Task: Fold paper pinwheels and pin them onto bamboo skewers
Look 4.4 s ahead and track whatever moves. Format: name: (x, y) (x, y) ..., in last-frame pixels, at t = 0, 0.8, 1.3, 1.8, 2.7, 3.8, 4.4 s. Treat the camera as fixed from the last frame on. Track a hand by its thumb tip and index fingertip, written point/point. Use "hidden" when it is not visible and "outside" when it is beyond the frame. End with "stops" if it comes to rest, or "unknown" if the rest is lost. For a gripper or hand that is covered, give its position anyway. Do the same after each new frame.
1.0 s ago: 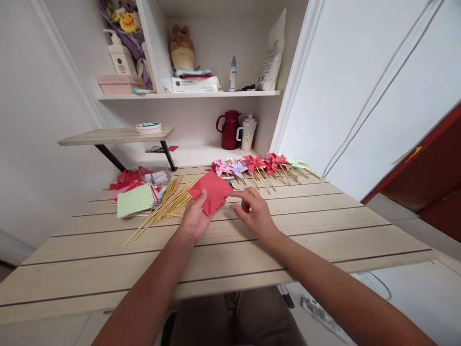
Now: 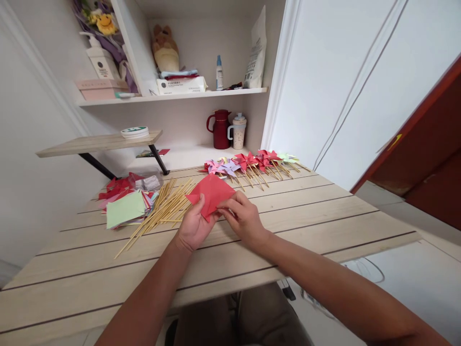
red pinwheel paper: (211, 195) (210, 195) (211, 194) (216, 195) (210, 191) (220, 194) (221, 196)
left hand: (204, 192)/(216, 187) (203, 192)/(216, 186) (205, 192)/(219, 187) (219, 199)/(222, 191) (209, 192)/(218, 186) (227, 203)/(232, 203) (225, 202)/(228, 209)
right hand: (222, 209)/(217, 208) (226, 204)/(221, 206) (225, 207)/(218, 208) (225, 202)/(227, 210) (225, 205)/(223, 208) (230, 200)/(230, 205) (235, 192)/(234, 191)

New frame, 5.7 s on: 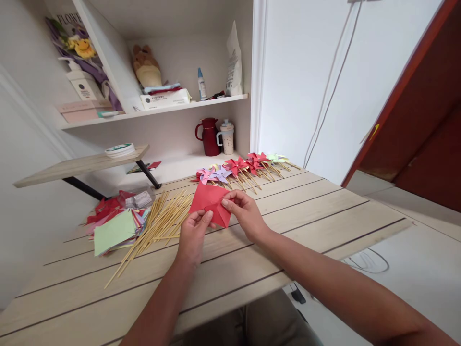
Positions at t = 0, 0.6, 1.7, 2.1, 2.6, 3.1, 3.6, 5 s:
red pinwheel paper: (212, 204) (222, 208) (218, 207) (218, 209) (216, 209) (218, 210) (219, 210) (198, 204)
left hand: (214, 212)/(210, 212) (220, 216)/(217, 221) (209, 212)/(211, 222) (211, 211)/(213, 214) (211, 212)/(212, 215) (213, 213)/(214, 219) (215, 212)/(215, 214) (196, 207)/(198, 207)
right hand: (221, 201)/(225, 204) (225, 200)/(228, 186) (217, 215)/(222, 208) (220, 209)/(223, 212) (220, 208)/(221, 205) (220, 213)/(216, 205) (219, 211)/(218, 208) (210, 222)/(209, 220)

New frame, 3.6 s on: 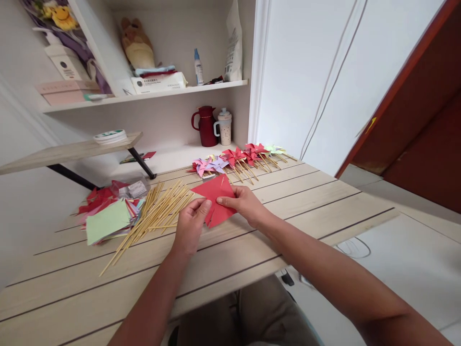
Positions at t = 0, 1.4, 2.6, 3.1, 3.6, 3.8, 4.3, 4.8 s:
red pinwheel paper: (215, 199) (194, 193) (203, 193) stops
left hand: (211, 201)/(211, 203) (192, 196)/(194, 196) (204, 198)/(200, 202) stops
right hand: (215, 200)/(215, 198) (206, 211)/(205, 210) (213, 200)/(214, 204) stops

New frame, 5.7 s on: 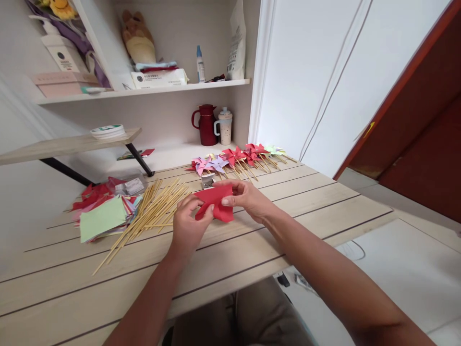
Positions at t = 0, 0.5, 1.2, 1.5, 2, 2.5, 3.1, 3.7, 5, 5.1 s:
red pinwheel paper: (216, 202) (217, 201) (207, 185) (200, 192) (204, 192) (199, 193) (187, 192) (193, 192) stops
left hand: (211, 205)/(209, 210) (212, 202)/(210, 207) (204, 195)/(202, 189) (199, 194)/(199, 192) (203, 196)/(200, 195) (197, 195)/(196, 195) (184, 192)/(186, 193) (192, 194)/(192, 196) stops
right hand: (221, 202)/(216, 187) (217, 203)/(217, 199) (207, 184)/(210, 181) (197, 191)/(201, 188) (203, 191)/(206, 187) (207, 185)/(207, 184) (201, 206)/(193, 205) (197, 200)/(203, 205) stops

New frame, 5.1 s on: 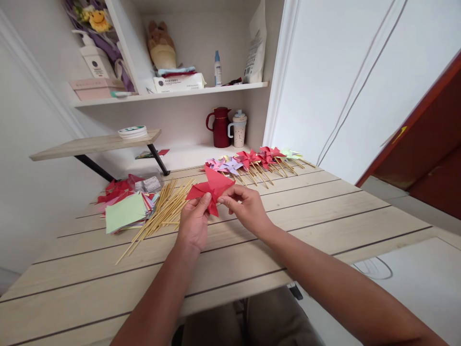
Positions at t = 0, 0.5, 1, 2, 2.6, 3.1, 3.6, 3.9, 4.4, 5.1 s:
red pinwheel paper: (212, 188) (213, 189) (214, 190) (222, 199) (227, 196) (229, 193) (225, 196) (207, 190) (201, 188) (212, 190)
left hand: (213, 194)/(211, 196) (214, 194)/(212, 198) (215, 193)/(213, 195) (219, 200)/(220, 202) (225, 199)/(217, 188) (229, 199)/(224, 193) (225, 198)/(221, 197) (205, 190)/(202, 192) (197, 189)/(196, 189) (212, 194)/(212, 194)
right hand: (217, 197)/(224, 204) (216, 197)/(224, 203) (217, 197)/(224, 204) (222, 199)/(222, 185) (225, 199)/(225, 199) (226, 196)/(225, 194) (222, 199)/(225, 199) (228, 190)/(228, 176) (227, 196)/(220, 186) (220, 200)/(220, 203)

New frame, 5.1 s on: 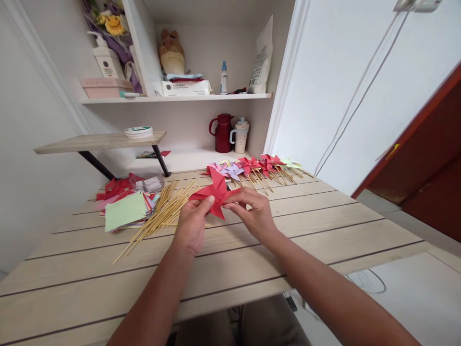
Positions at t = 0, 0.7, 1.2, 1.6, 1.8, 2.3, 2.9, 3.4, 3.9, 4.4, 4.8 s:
red pinwheel paper: (217, 193) (218, 193) (219, 193) (220, 194) (220, 195) (224, 199) (228, 198) (229, 196) (231, 194) (232, 195) (229, 200)
left hand: (217, 197)/(215, 197) (219, 197)/(217, 194) (221, 197)/(217, 195) (221, 198)/(217, 198) (220, 197)/(217, 197) (219, 200)/(218, 199) (223, 202)/(222, 199) (227, 200)/(224, 201) (227, 201)/(221, 198) (219, 202)/(202, 177) (222, 205)/(222, 194)
right hand: (224, 204)/(224, 206) (225, 200)/(230, 208) (224, 202)/(229, 207) (225, 203)/(229, 208) (223, 203)/(229, 208) (233, 191)/(234, 180) (224, 208)/(224, 200) (226, 205)/(225, 201) (228, 201)/(228, 198) stops

